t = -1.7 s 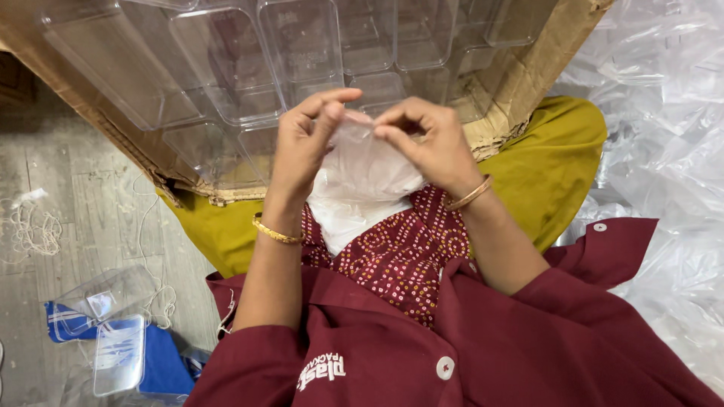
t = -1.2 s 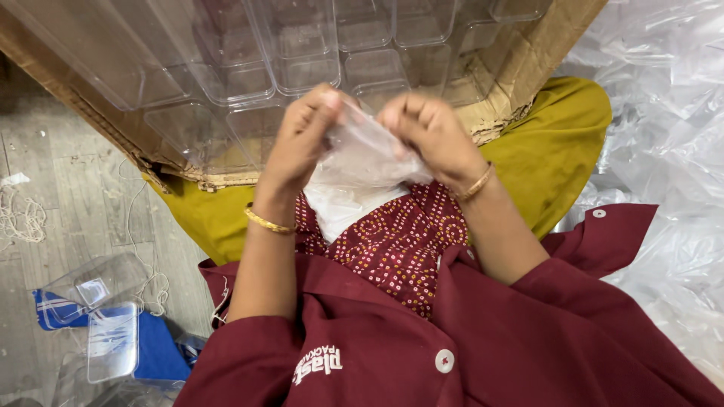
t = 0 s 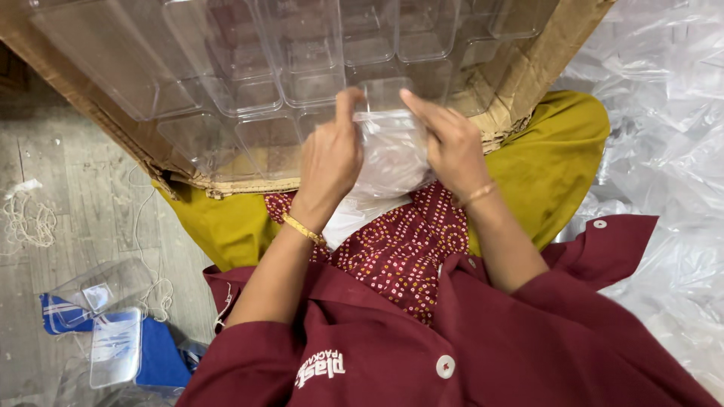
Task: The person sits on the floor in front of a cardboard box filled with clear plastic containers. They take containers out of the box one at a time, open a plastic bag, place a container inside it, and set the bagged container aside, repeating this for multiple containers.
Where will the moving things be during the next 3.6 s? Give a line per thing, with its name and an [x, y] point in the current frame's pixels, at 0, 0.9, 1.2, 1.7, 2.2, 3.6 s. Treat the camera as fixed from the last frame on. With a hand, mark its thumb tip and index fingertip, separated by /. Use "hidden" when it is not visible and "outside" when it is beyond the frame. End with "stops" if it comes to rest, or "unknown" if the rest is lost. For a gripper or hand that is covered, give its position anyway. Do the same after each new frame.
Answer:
thin clear plastic bag: [391, 153] [320, 135] [359, 177] [685, 43] hidden hidden
clear plastic container: [387, 115] [311, 75] [362, 178] [689, 41] hidden hidden
thin clear plastic bag: hidden hidden [232, 147] [374, 172] [382, 180] [336, 150]
left hand: [354, 121]/[354, 87] [262, 54]/[254, 40] [328, 64]/[329, 64] [392, 109]/[387, 77] [401, 105]/[415, 97] [257, 42]/outside
right hand: [430, 125]/[408, 92] [353, 35]/[355, 28] [393, 80]/[363, 73] outside [660, 19]/outside [375, 53]/outside

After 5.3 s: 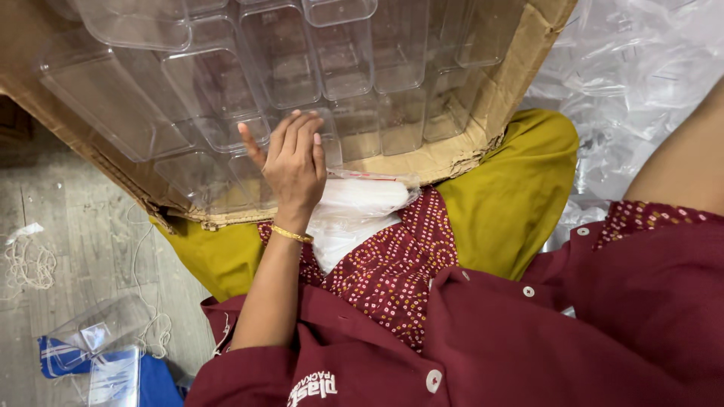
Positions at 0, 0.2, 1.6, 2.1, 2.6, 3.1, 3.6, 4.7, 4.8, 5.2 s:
thin clear plastic bag: hidden hidden [345, 191] [350, 192] [364, 176] [355, 171] [359, 172] [288, 143] [274, 139] [266, 152]
left hand: [316, 132]/[319, 121] [317, 134]/[320, 123] [334, 168]/[334, 146] [337, 216]/[332, 208] [350, 154]/[351, 137] [335, 128]/[336, 123] [357, 139]/[347, 134] [187, 130]/[213, 151] [187, 129]/[201, 141] [179, 86]/[171, 65]
right hand: outside [540, 52]/[544, 34] [362, 197]/[361, 187] [371, 190]/[370, 184] [381, 132]/[375, 120] [391, 151]/[395, 143] [383, 132]/[383, 123] [330, 78]/[319, 91] [312, 64]/[304, 65] [271, 50]/[231, 16]

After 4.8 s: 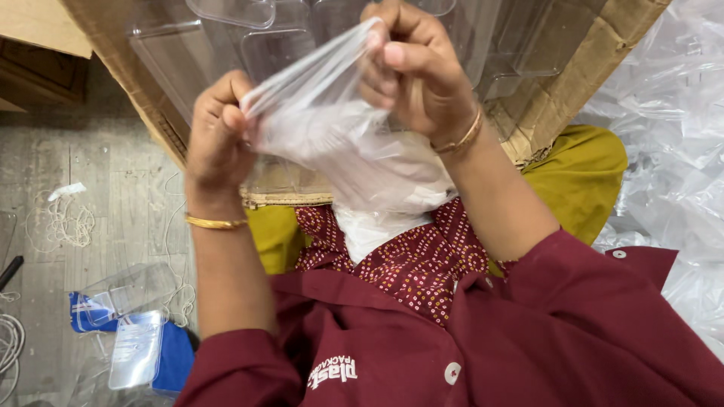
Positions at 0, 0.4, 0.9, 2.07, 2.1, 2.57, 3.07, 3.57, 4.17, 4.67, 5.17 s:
thin clear plastic bag: [334, 124] [316, 137] [344, 167] [335, 182] [338, 183] [438, 192] hidden hidden hidden hidden hidden
clear plastic container: hidden [291, 75] [316, 101] [328, 160] [331, 160] [440, 198] hidden hidden hidden hidden hidden
thin clear plastic bag: hidden hidden hidden hidden hidden [350, 246] [372, 231] [363, 245] [364, 246] [351, 212] [350, 212]
left hand: [254, 105]/[260, 119] [245, 64]/[241, 44] [269, 102]/[283, 93] [290, 125]/[292, 121] [288, 123]/[292, 120] [361, 124]/[366, 114] [392, 146]/[392, 108] [371, 134]/[377, 121] [356, 142]/[364, 137] [326, 171]/[331, 165] [319, 171]/[324, 164]
right hand: [387, 55]/[378, 55] [335, 39]/[305, 3] [348, 70]/[351, 63] [347, 96]/[335, 108] [348, 93]/[332, 114] [489, 137]/[452, 143] outside [711, 56]/outside [715, 4]/outside outside outside

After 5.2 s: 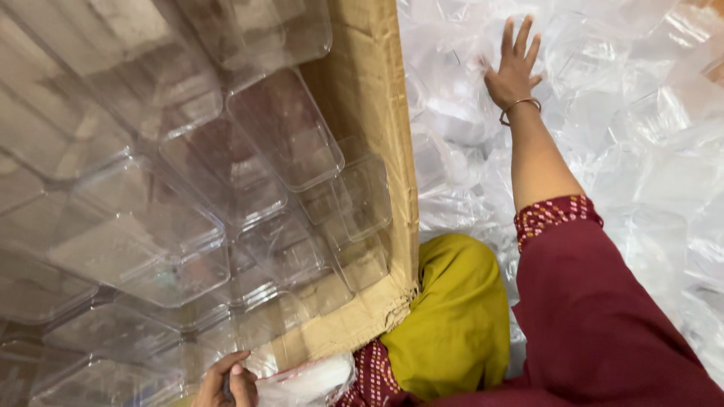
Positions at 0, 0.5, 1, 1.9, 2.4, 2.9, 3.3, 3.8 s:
thin clear plastic bag: [283, 393] outside outside outside outside outside outside [311, 403]
left hand: [236, 366]/[240, 354] [240, 362]/[248, 351] [242, 362]/[248, 351] [241, 356]/[250, 346] [244, 353]/[252, 341] [223, 365]/[240, 336] [243, 376]/[236, 342] [210, 401]/[224, 405]
right hand: [479, 62]/[513, 18] [408, 209]/[410, 161] [424, 145]/[429, 107] [434, 205]/[438, 167] [413, 164]/[429, 147] [449, 219]/[450, 204] [274, 350]/[267, 337] [282, 333]/[291, 345]

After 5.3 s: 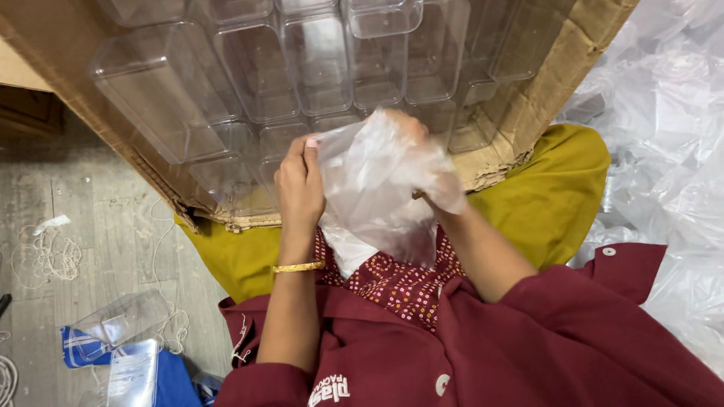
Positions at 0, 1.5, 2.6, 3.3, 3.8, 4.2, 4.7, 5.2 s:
thin clear plastic bag: [379, 181] [423, 212] [364, 193] [409, 159] [393, 195] [415, 224] hidden hidden
clear plastic container: hidden hidden [341, 138] [386, 113] [402, 181] [422, 218] hidden hidden
left hand: [310, 136]/[318, 135] [418, 171]/[418, 138] [310, 173]/[307, 152] [349, 102]/[355, 90] [360, 99]/[359, 119] [332, 129]/[333, 124] [318, 157]/[308, 135] [326, 156]/[308, 136]
right hand: [377, 122]/[377, 123] [431, 171]/[429, 146] [377, 147]/[360, 130] [414, 86]/[412, 74] [418, 112]/[394, 116] [457, 157]/[444, 160] [678, 77]/[667, 78] [501, 118]/[517, 89]

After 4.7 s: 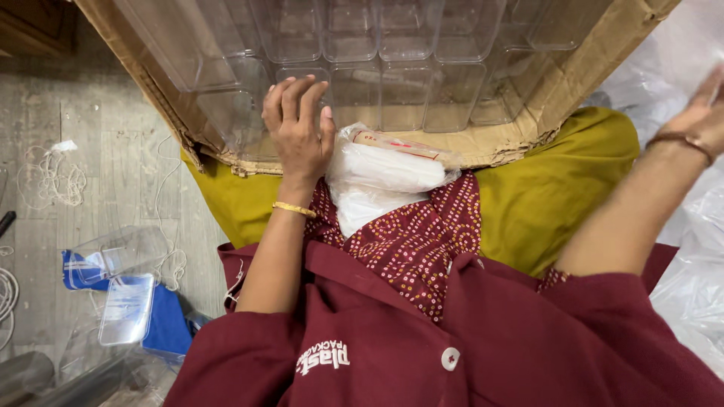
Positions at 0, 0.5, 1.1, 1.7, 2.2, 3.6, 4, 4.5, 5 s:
thin clear plastic bag: hidden hidden hidden hidden hidden [395, 149] [404, 149] [417, 135] [408, 122]
left hand: [329, 110]/[323, 84] [338, 110]/[323, 85] [337, 109]/[323, 85] [336, 108]/[323, 84] [338, 109]/[324, 86] [387, 115]/[388, 85] [397, 111]/[402, 122] [382, 96]/[370, 109] [371, 89]/[375, 63]
right hand: [721, 75]/[709, 76] [527, 91]/[550, 60] [441, 126]/[434, 124] [439, 127]/[431, 125] [440, 125]/[431, 123] [410, 115]/[416, 108] [428, 111]/[420, 103] [512, 114]/[498, 118] [439, 88]/[433, 64]

